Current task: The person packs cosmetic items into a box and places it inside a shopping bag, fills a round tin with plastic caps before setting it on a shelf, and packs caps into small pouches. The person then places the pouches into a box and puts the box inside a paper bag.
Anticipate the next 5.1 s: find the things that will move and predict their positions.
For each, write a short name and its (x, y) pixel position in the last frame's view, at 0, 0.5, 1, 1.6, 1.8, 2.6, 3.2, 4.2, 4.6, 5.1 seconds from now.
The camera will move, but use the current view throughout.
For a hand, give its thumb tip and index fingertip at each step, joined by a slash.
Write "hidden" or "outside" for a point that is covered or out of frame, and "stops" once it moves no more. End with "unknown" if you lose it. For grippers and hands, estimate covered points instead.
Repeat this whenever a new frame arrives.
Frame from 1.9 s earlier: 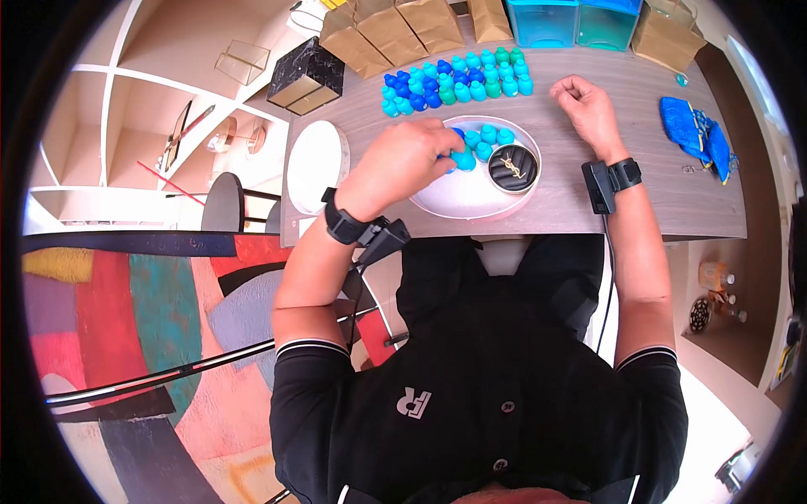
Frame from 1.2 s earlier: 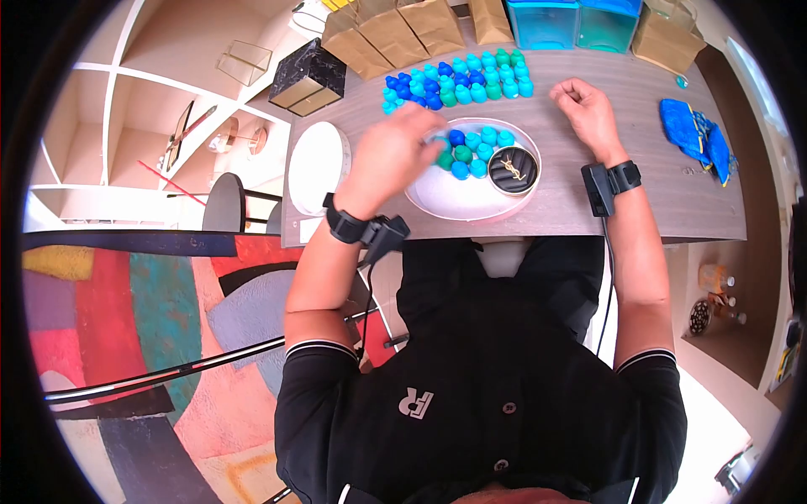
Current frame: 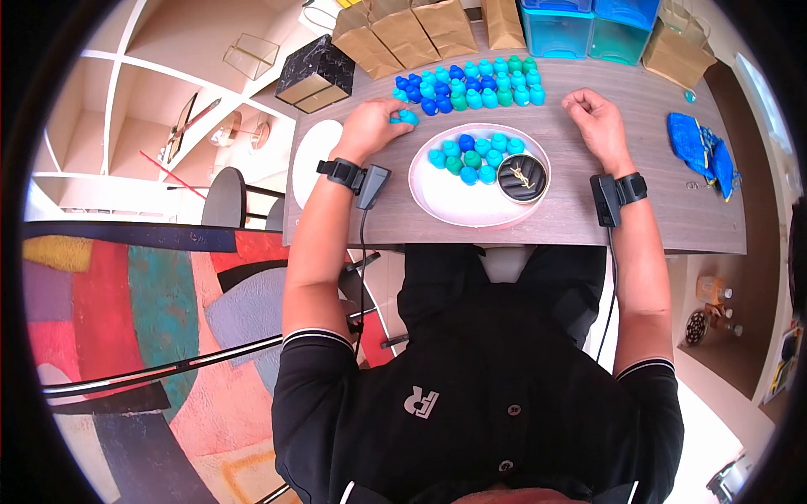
teal gourd-shaped cap: (409, 118) (452, 180) stops
teal gourd-shaped cap: (396, 120) (435, 180) stops
teal gourd-shaped cap: (537, 96) (537, 96) (537, 96) (537, 96) (537, 96) (534, 97) (423, 182) (421, 174) stops
left hand: (410, 127)/(406, 110) (441, 188)/(450, 170) (445, 191)/(447, 177) (452, 190)/(456, 125) (449, 189)/(450, 120) (417, 188)/(403, 162) (438, 221)/(397, 153) stops
right hand: (568, 105)/(566, 103) (568, 105)/(564, 104) (566, 104)/(563, 105) (567, 105)/(564, 104) (567, 106)/(564, 105) (537, 96)/(535, 84) (428, 180)/(417, 171) (424, 171)/(420, 162) (506, 83)/(508, 71) (517, 94)/(514, 81)

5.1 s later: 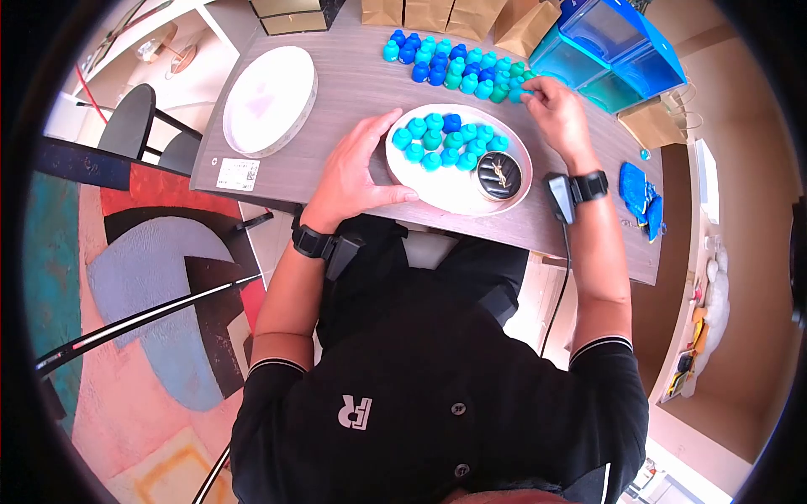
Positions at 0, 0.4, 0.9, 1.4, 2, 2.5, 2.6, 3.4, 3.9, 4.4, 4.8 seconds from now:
teal gourd-shaped cap: (517, 93) (461, 174) stops
green gourd-shaped cap: (498, 93) (498, 93) (498, 93) (507, 90) (443, 177) stops
teal gourd-shaped cap: (483, 89) (483, 89) (483, 89) (483, 89) (483, 89) (483, 89) (482, 92) (421, 176) stops
right hand: (524, 99)/(526, 87) (473, 180)/(469, 168) (511, 104)/(512, 90) (509, 95)/(509, 85) (449, 183)/(446, 173) (485, 87)/(483, 71) (481, 89)/(476, 71) (433, 177)/(408, 156) (466, 89)/(467, 72) (476, 84)/(473, 74) (491, 83)/(494, 75)

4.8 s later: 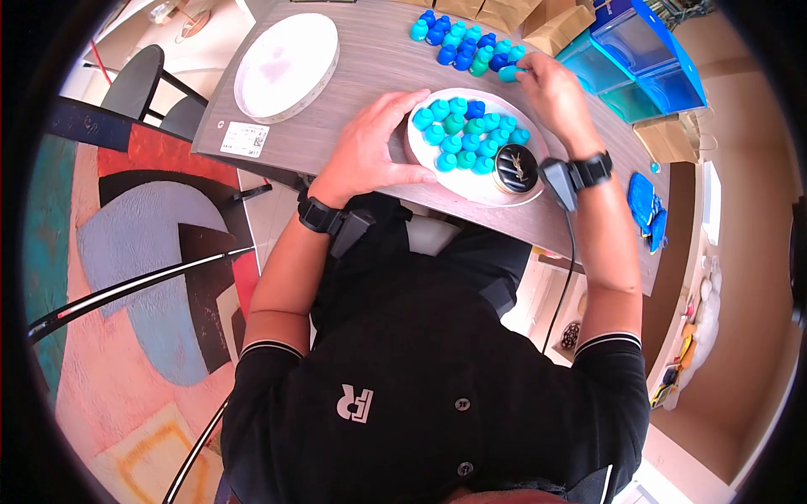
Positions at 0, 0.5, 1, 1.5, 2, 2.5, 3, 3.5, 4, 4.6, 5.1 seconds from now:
teal gourd-shaped cap: (509, 73) (497, 193) stops
green gourd-shaped cap: (478, 67) (478, 67) (478, 67) (478, 67) (478, 67) (478, 67) (496, 78) (487, 182) stops
dark blue gourd-shaped cap: (463, 60) (463, 60) (463, 60) (463, 60) (463, 60) (463, 60) (463, 60) (463, 60) (463, 60) (462, 60) (488, 165)
right hand: (521, 76)/(524, 68) (512, 191)/(515, 180) (511, 190)/(498, 184) (509, 189)/(490, 187) (510, 186)/(491, 181) (507, 76)/(501, 62) (509, 79)/(511, 69) (492, 183)/(496, 173) (506, 154)/(508, 138) (465, 60)/(468, 48) (503, 171)/(503, 154)

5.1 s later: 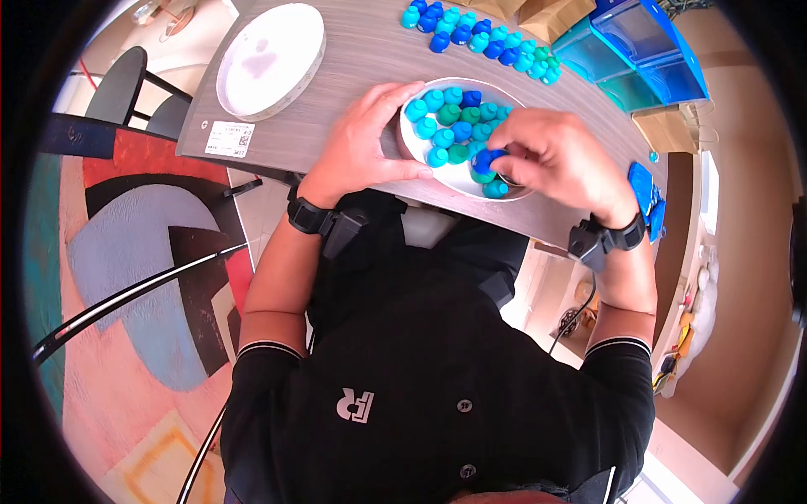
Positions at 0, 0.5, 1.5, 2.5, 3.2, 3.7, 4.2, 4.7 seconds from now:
dark blue gourd-shaped cap: (487, 160) (474, 186) stops
dark blue gourd-shaped cap: (439, 43) (439, 43) (486, 120) (467, 167) stops
teal gourd-shaped cap: (550, 76) (550, 76) (550, 76) hidden (552, 78) (546, 82) (543, 87) (525, 122)
teal gourd-shaped cap: (536, 71) (536, 71) (536, 71) (536, 71) (536, 71) (536, 71) (536, 73) (514, 102)
right hand: (503, 167)/(503, 148) (493, 175)/(485, 164) (498, 118)/(499, 113) (524, 54)/(525, 40) (550, 78)/(553, 61) (547, 81)/(553, 73) (544, 74)/(547, 63) (537, 105)/(538, 88)

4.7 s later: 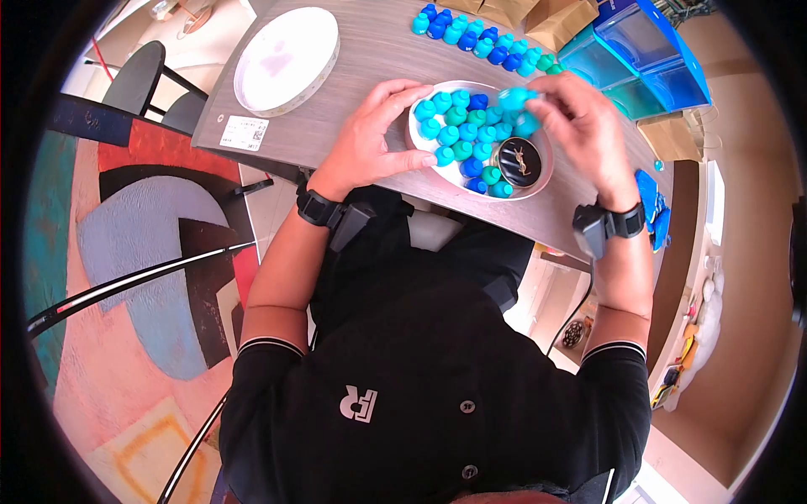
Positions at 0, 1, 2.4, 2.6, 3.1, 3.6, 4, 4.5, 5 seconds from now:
teal gourd-shaped cap: (526, 122) hidden (461, 179) stops
teal gourd-shaped cap: (513, 100) (451, 167) (444, 167) stops
teal gourd-shaped cap: (526, 68) (526, 68) (526, 68) (526, 68) (526, 68) (533, 73) (435, 141) (429, 146) (449, 151)
right hand: (537, 105)/(538, 90) (466, 172)/(467, 160) (503, 168)/(489, 158) (494, 180)/(480, 170) (555, 75)/(557, 64) (541, 75)/(546, 66) (446, 146)/(439, 132) (442, 157)/(431, 141) (546, 110)/(539, 101)

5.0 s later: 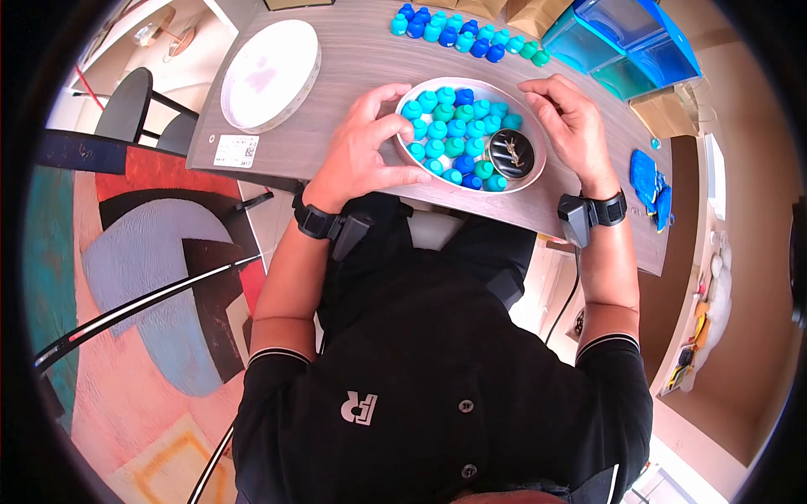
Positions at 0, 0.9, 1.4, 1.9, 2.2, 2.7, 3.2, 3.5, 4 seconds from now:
dark blue gourd-shaped cap: (494, 53) (494, 53) (502, 56) (413, 140) stops
left hand: (423, 176)/(407, 137) (428, 180)/(415, 139) (420, 169)/(407, 111) (423, 169)/(409, 96) (422, 171)/(413, 107) (421, 172)/(410, 114) (423, 172)/(409, 121) (422, 171)/(410, 117) (422, 171)/(413, 116)
right hand: (531, 99)/(524, 90) (522, 62)/(520, 50) (513, 56)/(516, 48) (424, 143)/(420, 130) (425, 143)/(421, 130) (426, 143)/(420, 131) (426, 143)/(414, 129) (421, 142)/(419, 133) (419, 141)/(429, 138)

